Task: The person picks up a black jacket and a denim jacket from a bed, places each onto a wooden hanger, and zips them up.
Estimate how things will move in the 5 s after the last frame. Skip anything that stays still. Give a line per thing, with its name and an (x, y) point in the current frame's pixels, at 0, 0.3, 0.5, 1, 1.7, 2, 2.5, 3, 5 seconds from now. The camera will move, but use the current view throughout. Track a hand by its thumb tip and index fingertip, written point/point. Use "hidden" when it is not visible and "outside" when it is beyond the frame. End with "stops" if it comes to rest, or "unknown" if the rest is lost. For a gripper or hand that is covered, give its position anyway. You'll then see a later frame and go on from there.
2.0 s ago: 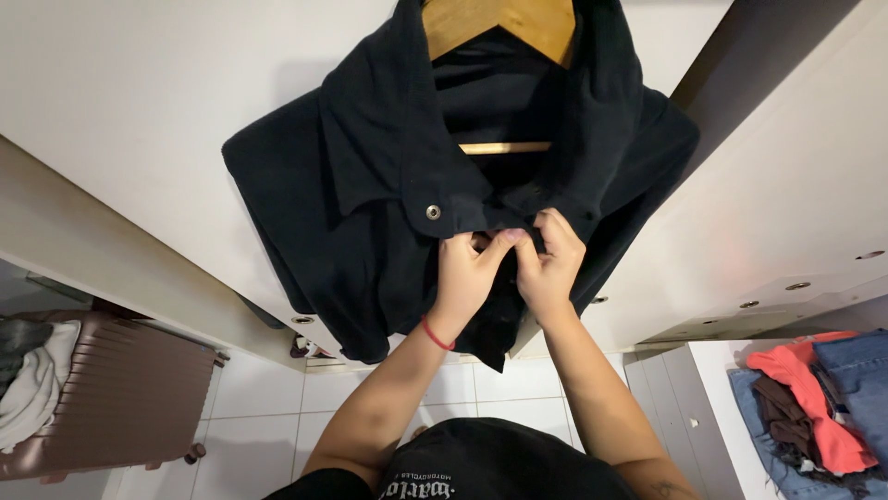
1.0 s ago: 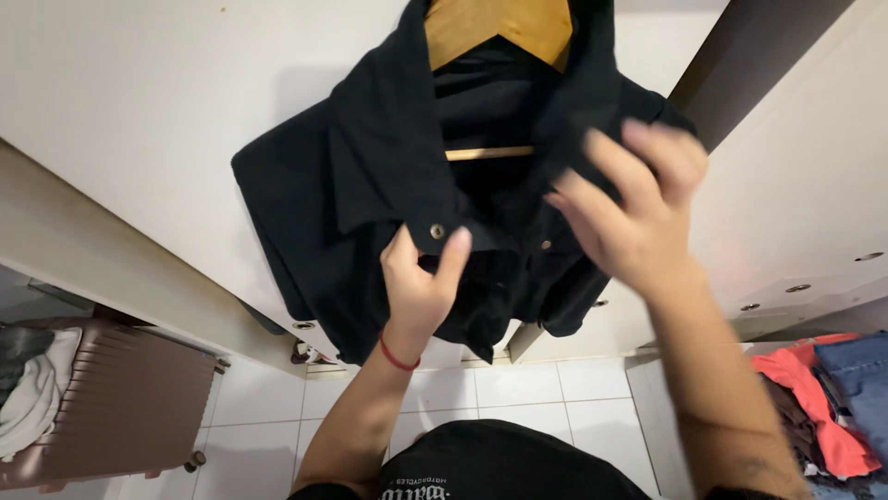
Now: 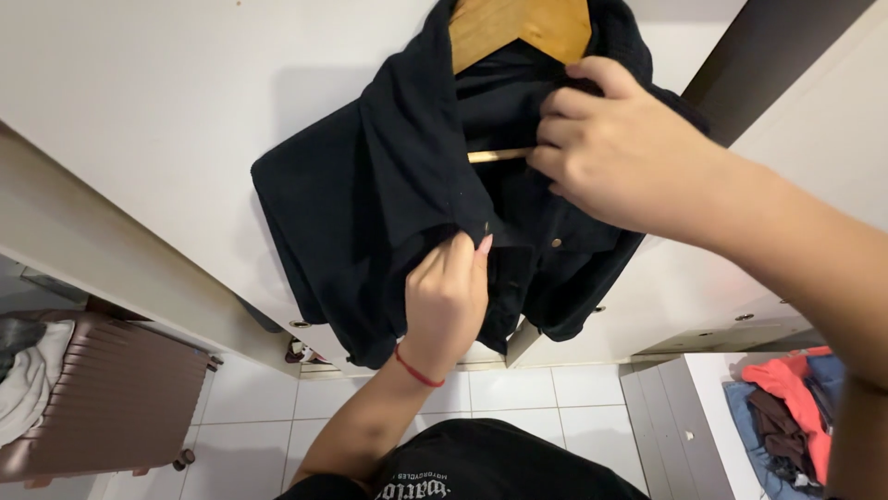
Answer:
black jacket: (451, 201) (448, 201) (454, 199) (454, 184) (449, 187) (455, 182) (458, 184) (469, 214) (468, 322)
wooden hanger: (520, 25) (520, 25) (520, 25) (520, 25) (520, 25) (520, 25) (520, 25) (520, 25) (434, 187)
left hand: (487, 241)/(472, 267) (492, 233)/(473, 272) (499, 236)/(482, 269) (513, 196)/(505, 220) (558, 234)/(534, 194) (514, 224)/(499, 194) (504, 205)/(481, 179) (374, 146)/(343, 110) (444, 47)/(363, 83)
right hand: (548, 177)/(547, 159) (559, 173)/(555, 149) (566, 173)/(571, 160) (530, 180)/(530, 175) (506, 182)/(518, 165) (530, 157)/(520, 154) (499, 174)/(508, 154) (590, 77)/(610, 47) (499, 209)/(545, 206)

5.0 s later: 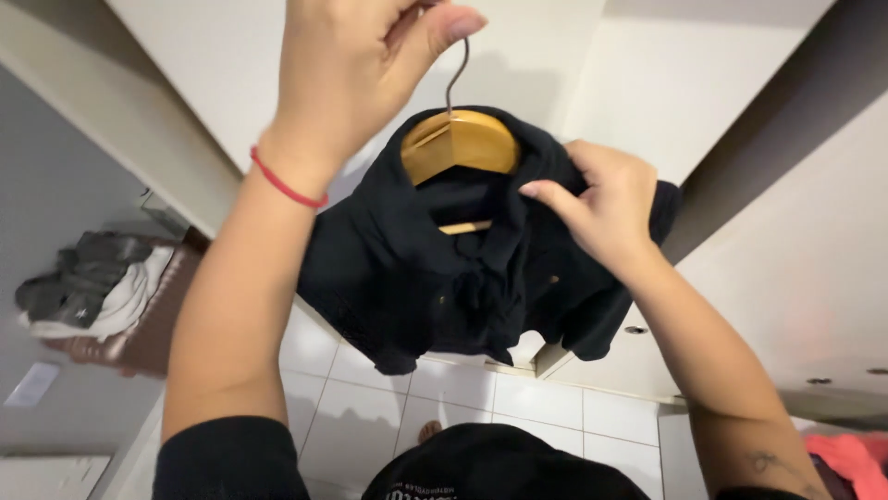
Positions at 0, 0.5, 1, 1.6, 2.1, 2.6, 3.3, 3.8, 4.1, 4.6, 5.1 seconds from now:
black jacket: (472, 271) (391, 349) (293, 376) (208, 391) (149, 421) (112, 429) (71, 460) (69, 493) outside (86, 476) (74, 482)
wooden hanger: (458, 143) (362, 260) (307, 302) (218, 331) (212, 344) (163, 355) (26, 398) (52, 394) (78, 387) (55, 390) (80, 378)
left hand: (471, 13)/(407, 42) (333, 231)/(351, 218) (299, 273)/(305, 287) (164, 304)/(177, 320) (141, 327)/(147, 342) (48, 486)/(9, 478) outside outside outside outside outside
right hand: (523, 182)/(570, 188) (431, 262)/(442, 247) (352, 249)/(348, 259) (279, 292)/(278, 275) (210, 362)/(203, 326) (144, 370)/(133, 330) (18, 387)/outside (52, 383)/outside (70, 387)/(27, 380) (20, 399)/outside (45, 389)/(35, 356)

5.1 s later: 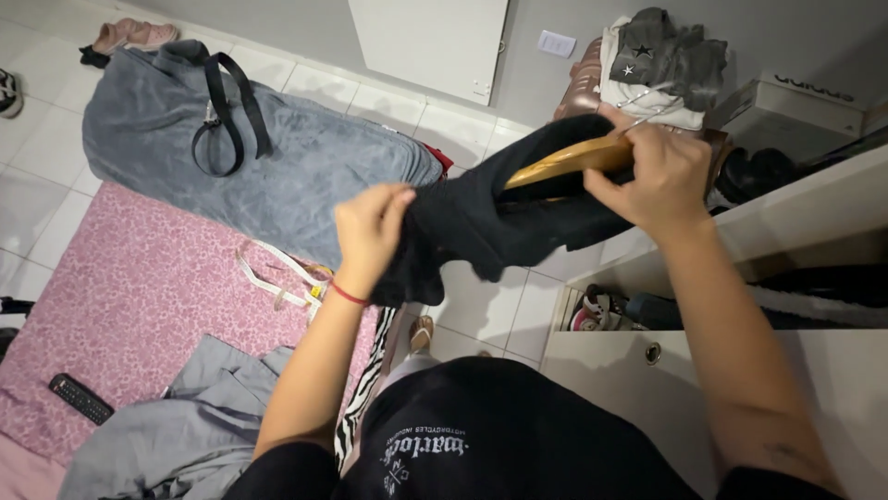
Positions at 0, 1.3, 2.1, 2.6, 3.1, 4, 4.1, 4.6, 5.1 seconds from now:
black jacket: (493, 222) (320, 177) (280, 168) (312, 158) (371, 140) hidden hidden hidden hidden
wooden hanger: (580, 157) (359, 105) (250, 154) (266, 152) (266, 152) hidden hidden hidden hidden
denim jacket with fleece collar: hidden hidden hidden hidden hidden (835, 295) (835, 295) (830, 295) (886, 256)
left hand: (411, 191)/(410, 192) (301, 237)/(325, 247) (335, 260)/(342, 268) (360, 273)/(333, 278) (495, 190)/(476, 166) (677, 235)/(700, 224) (678, 224)/(703, 217) (704, 226)/(738, 224) outside
right hand: (581, 156)/(622, 144) (342, 96)/(326, 59) (243, 137)/(222, 117) (292, 167)/(284, 153) (544, 221)/(547, 214) (834, 292)/(846, 322) (862, 305)/(872, 340) (858, 315)/(823, 325) (880, 289)/(870, 284)

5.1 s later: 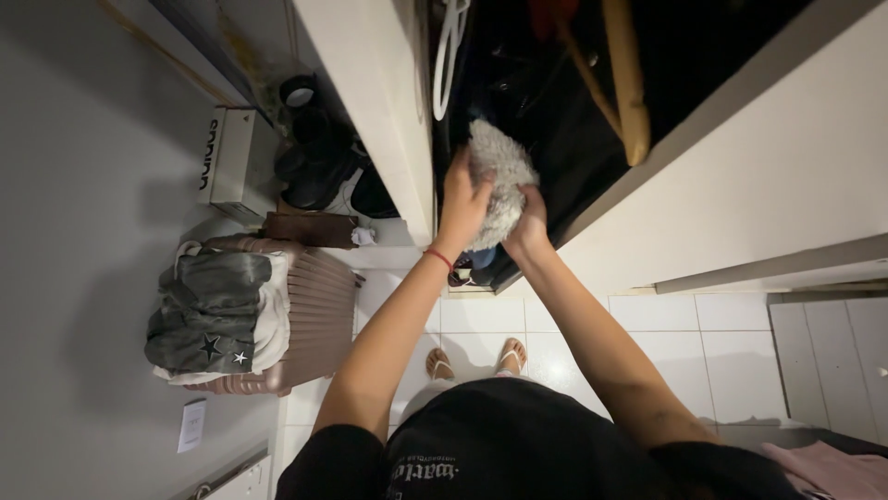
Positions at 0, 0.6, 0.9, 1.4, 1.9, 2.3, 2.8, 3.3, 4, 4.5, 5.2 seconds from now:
denim jacket with fleece collar: (497, 187) (513, 220) (510, 211) (480, 315) (440, 355) (408, 359) (386, 378) (390, 376) (401, 396) (397, 390) (423, 391)
wooden hanger: (623, 62) (623, 62) (623, 62) (623, 62) (623, 62) (623, 62) (623, 62) (623, 62) (596, 87) (578, 103) (668, 222)
left hand: (494, 167)/(475, 140) (474, 225)/(458, 199) (494, 295)/(455, 243) (435, 291)/(435, 272) (420, 327)/(419, 298) (388, 368)/(391, 325) (352, 434)/(368, 367) (367, 369)/(353, 343) (385, 391)/(362, 352) (393, 392)/(371, 354) (415, 375)/(398, 337)
right hand: (513, 177)/(502, 175) (561, 192)/(538, 184) (567, 172)/(533, 151) (511, 364)/(514, 357) (436, 409)/(405, 387) (392, 393)/(373, 396) (349, 363)/(343, 379) (361, 369)/(397, 332) (560, 75)/(567, 67) (583, 50)/(577, 42) (660, 353)/(673, 338)

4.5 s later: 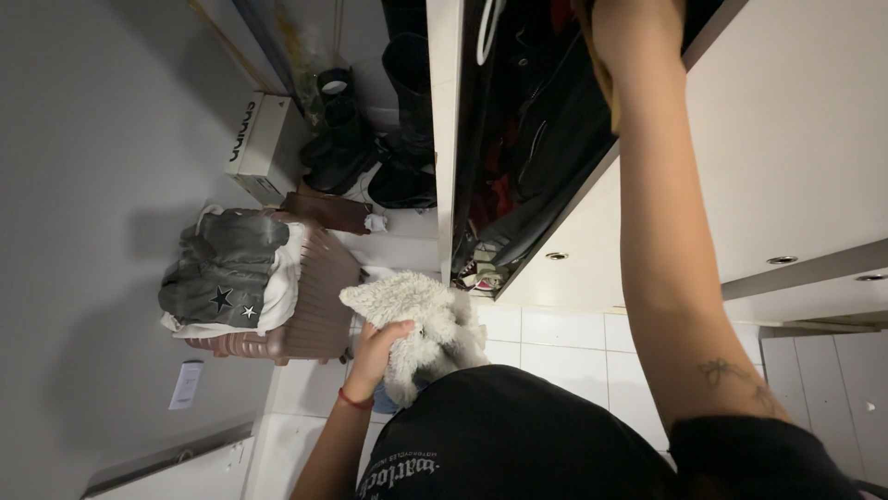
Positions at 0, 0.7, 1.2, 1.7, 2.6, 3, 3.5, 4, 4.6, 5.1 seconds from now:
denim jacket with fleece collar: (416, 326) (442, 323) (498, 364) (507, 431) outside outside outside outside outside outside
wooden hanger: (604, 69) (674, 175) (718, 267) (608, 259) (423, 335) (316, 414) outside outside outside outside
left hand: (414, 322)/(393, 295) (438, 303)/(422, 277) (461, 328)/(458, 306) (459, 371)/(450, 429) (445, 436)/(376, 483) outside outside outside outside outside
right hand: (614, 13)/(610, 7) (663, 280)/(676, 263) (748, 298)/(739, 300) (654, 272)/(651, 261) (454, 304)/(439, 337) (409, 433)/(374, 391) (366, 479)/(336, 442) (306, 411)/(280, 400) (259, 433)/(232, 416) outside/(254, 496)

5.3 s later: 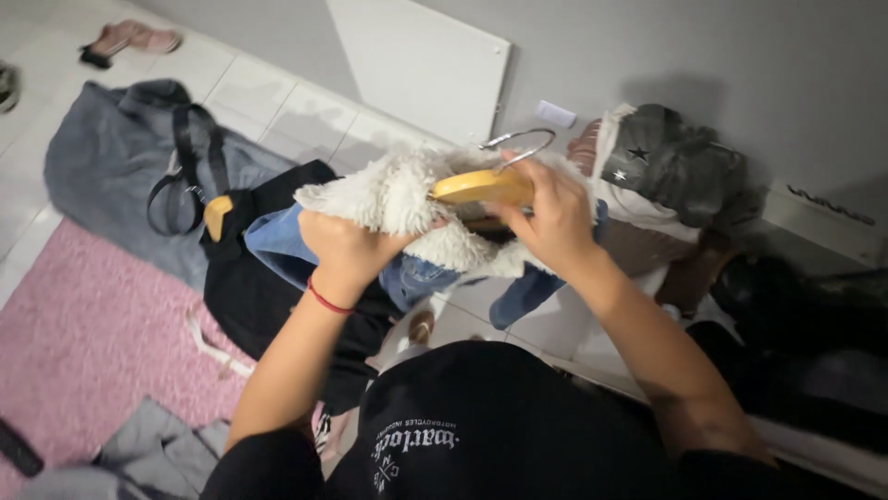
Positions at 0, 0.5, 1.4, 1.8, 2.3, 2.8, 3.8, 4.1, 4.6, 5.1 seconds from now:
denim jacket with fleece collar: (423, 243) (354, 289) (337, 286) (317, 274) (329, 310) (272, 301) (268, 262) (272, 254) (287, 252) (285, 248)
wooden hanger: (483, 187) (395, 209) (360, 204) (377, 180) (383, 209) (230, 211) (209, 198) stops
left hand: (420, 216)/(368, 211) (328, 251)/(277, 274) (332, 300)/(245, 265) (313, 291)/(287, 279) (369, 343)/(359, 299) (223, 296)/(252, 306) (286, 278)/(263, 275) (303, 267)/(269, 273) (312, 270)/(290, 263) (296, 280)/(291, 282)
right hand: (485, 205)/(508, 157) (477, 212)/(481, 183) (378, 213)/(403, 166) (392, 179)/(431, 131) (384, 223)/(407, 174) (235, 221)/(236, 180) (220, 217)/(216, 190) (298, 246)/(284, 221) (333, 264)/(328, 262) (312, 276)/(301, 247)

